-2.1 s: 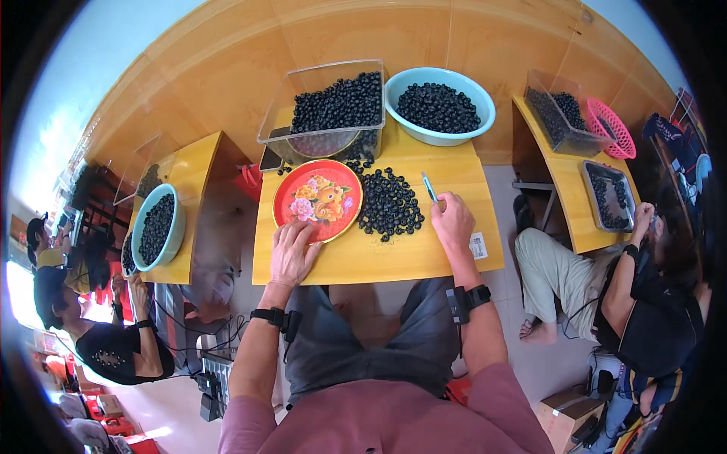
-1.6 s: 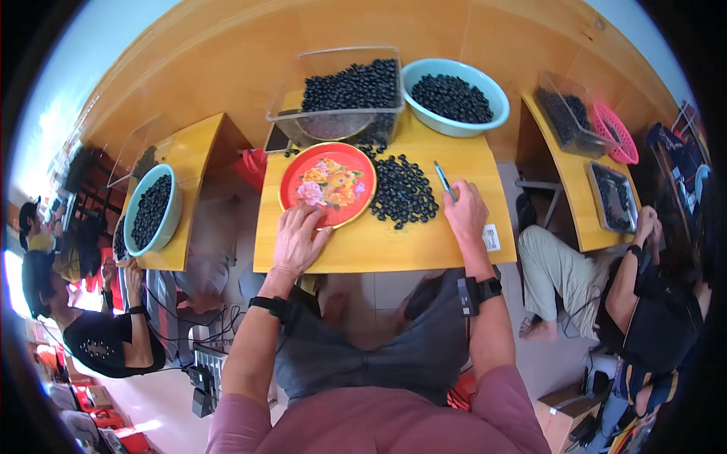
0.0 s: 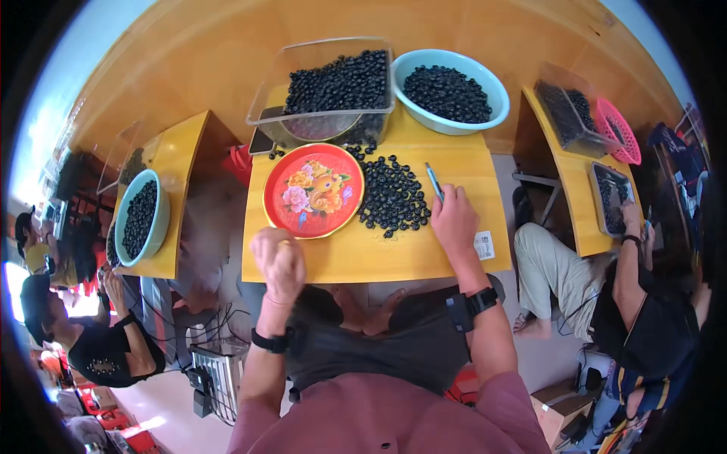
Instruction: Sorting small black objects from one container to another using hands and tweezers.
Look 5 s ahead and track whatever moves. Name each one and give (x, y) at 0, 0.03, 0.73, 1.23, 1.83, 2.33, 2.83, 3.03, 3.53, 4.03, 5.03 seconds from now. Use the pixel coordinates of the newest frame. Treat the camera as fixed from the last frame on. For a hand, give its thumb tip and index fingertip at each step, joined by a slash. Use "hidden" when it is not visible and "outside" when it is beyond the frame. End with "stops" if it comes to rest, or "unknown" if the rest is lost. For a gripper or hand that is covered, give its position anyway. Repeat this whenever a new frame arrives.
light blue craft knife: (434, 182) (434, 182) (455, 181) (441, 181) (434, 186) (437, 185) (437, 186) (441, 185) (463, 185) (396, 231) (414, 219)
small black bead: hidden hidden hidden hidden (374, 239) (375, 243) (379, 243) (376, 243) (380, 241) (380, 244) (393, 234)
left hand: (301, 248)/(297, 249) (309, 254)/(304, 256) outside/(281, 433) (377, 234)/(380, 218) (376, 244)/(370, 235) (378, 244)/(368, 240) (383, 246)/(373, 241) (380, 244)/(371, 240) (382, 246)/(374, 240) (383, 249)/(375, 241) (387, 238)/(386, 231)
right hand: (438, 198)/(446, 194) (438, 199)/(446, 194) (460, 198)/(466, 194) (445, 196)/(452, 191) (435, 202)/(443, 199) (438, 201)/(446, 197) (441, 201)/(449, 199) (443, 198)/(451, 199) (462, 204)/(468, 206) (386, 244)/(388, 240) (413, 232)/(410, 226)

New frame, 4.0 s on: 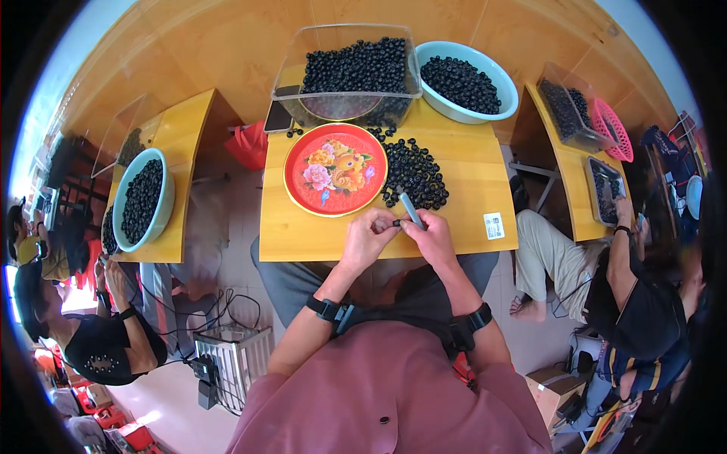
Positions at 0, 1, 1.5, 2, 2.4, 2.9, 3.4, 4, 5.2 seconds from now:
light blue craft knife: (411, 211) (428, 200) (430, 207) (412, 222) (413, 223) (413, 222) (416, 220) stops
small black bead: (396, 224) (408, 214) (408, 214) (401, 215) (402, 219) (402, 218) (401, 218) (406, 215) (369, 173)
left hand: (399, 228)/(391, 220) (403, 217)/(402, 211) (401, 217)/(400, 207) (401, 220)/(397, 203) (402, 224)/(400, 207) (402, 222)/(399, 205) (402, 223)/(394, 208) stops
right hand: (402, 223)/(403, 219) (427, 212)/(424, 207) (430, 215)/(432, 203) (421, 228)/(419, 216) (422, 227)/(421, 216) (422, 227)/(421, 217) (424, 227)/(423, 217) stops

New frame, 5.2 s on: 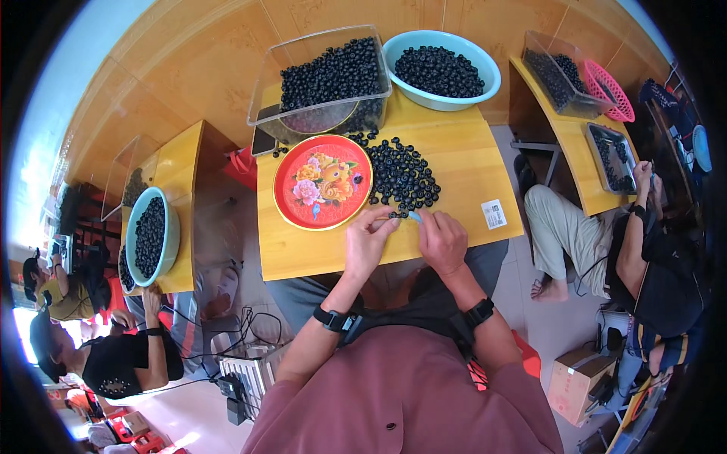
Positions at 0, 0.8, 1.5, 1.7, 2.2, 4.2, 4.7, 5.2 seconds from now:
small black bead: (393, 215) (398, 219) (402, 216) (402, 216) (390, 218) (345, 190) stops

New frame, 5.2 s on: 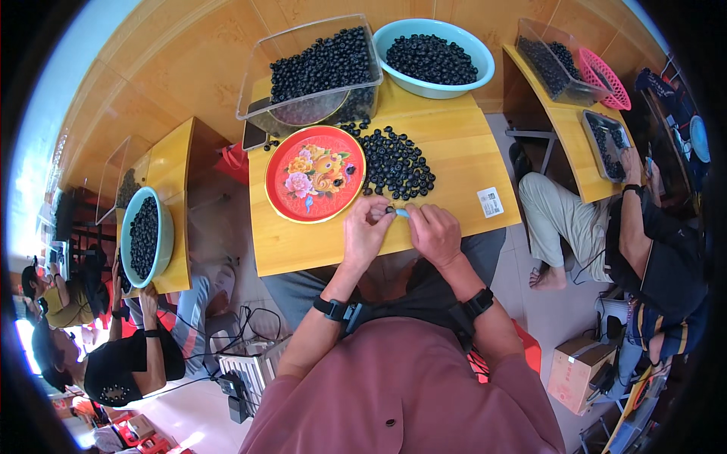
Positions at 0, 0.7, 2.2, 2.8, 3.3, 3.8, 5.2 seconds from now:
small black bead: (390, 209) (384, 209) (356, 174) stops

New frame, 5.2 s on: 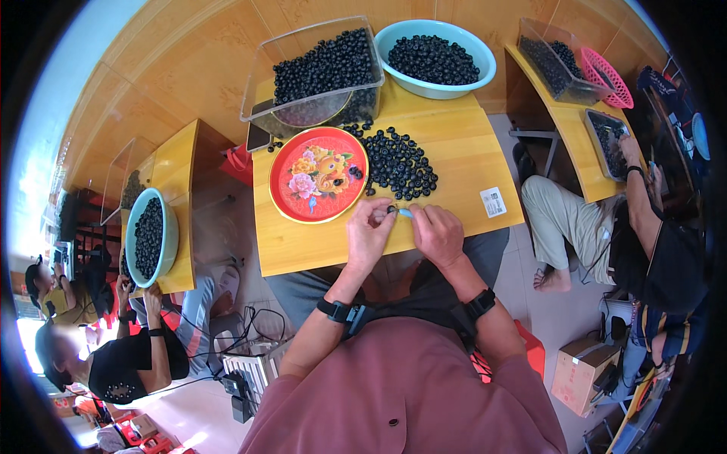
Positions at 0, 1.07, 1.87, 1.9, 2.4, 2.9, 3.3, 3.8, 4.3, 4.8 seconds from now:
small black bead: (391, 209) (391, 211) (363, 201) (362, 201) (344, 195) stops
left hand: (393, 213)/(388, 201) (393, 216)/(387, 205) (375, 202)/(375, 192) (377, 204)/(377, 193) (387, 211)/(384, 204) (387, 213)/(384, 205) stops

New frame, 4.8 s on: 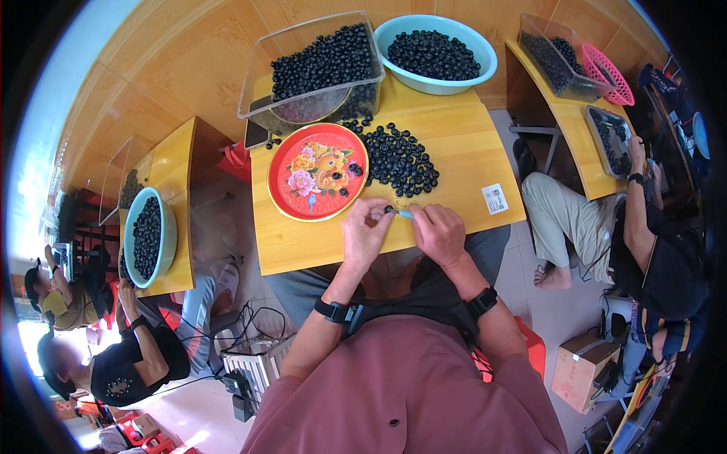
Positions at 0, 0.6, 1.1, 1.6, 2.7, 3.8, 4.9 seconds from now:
small black bead: (389, 209) (391, 211) (364, 200) hidden (352, 175) stops
small black bead: hidden hidden hidden hidden (392, 204) (390, 209) (343, 178)
left hand: (391, 213)/(384, 202) (392, 215)/(385, 204) (366, 203)/(363, 195) (383, 188)/(384, 177) (395, 209)/(388, 199) (392, 214)/(387, 201) (359, 198)/(354, 189)

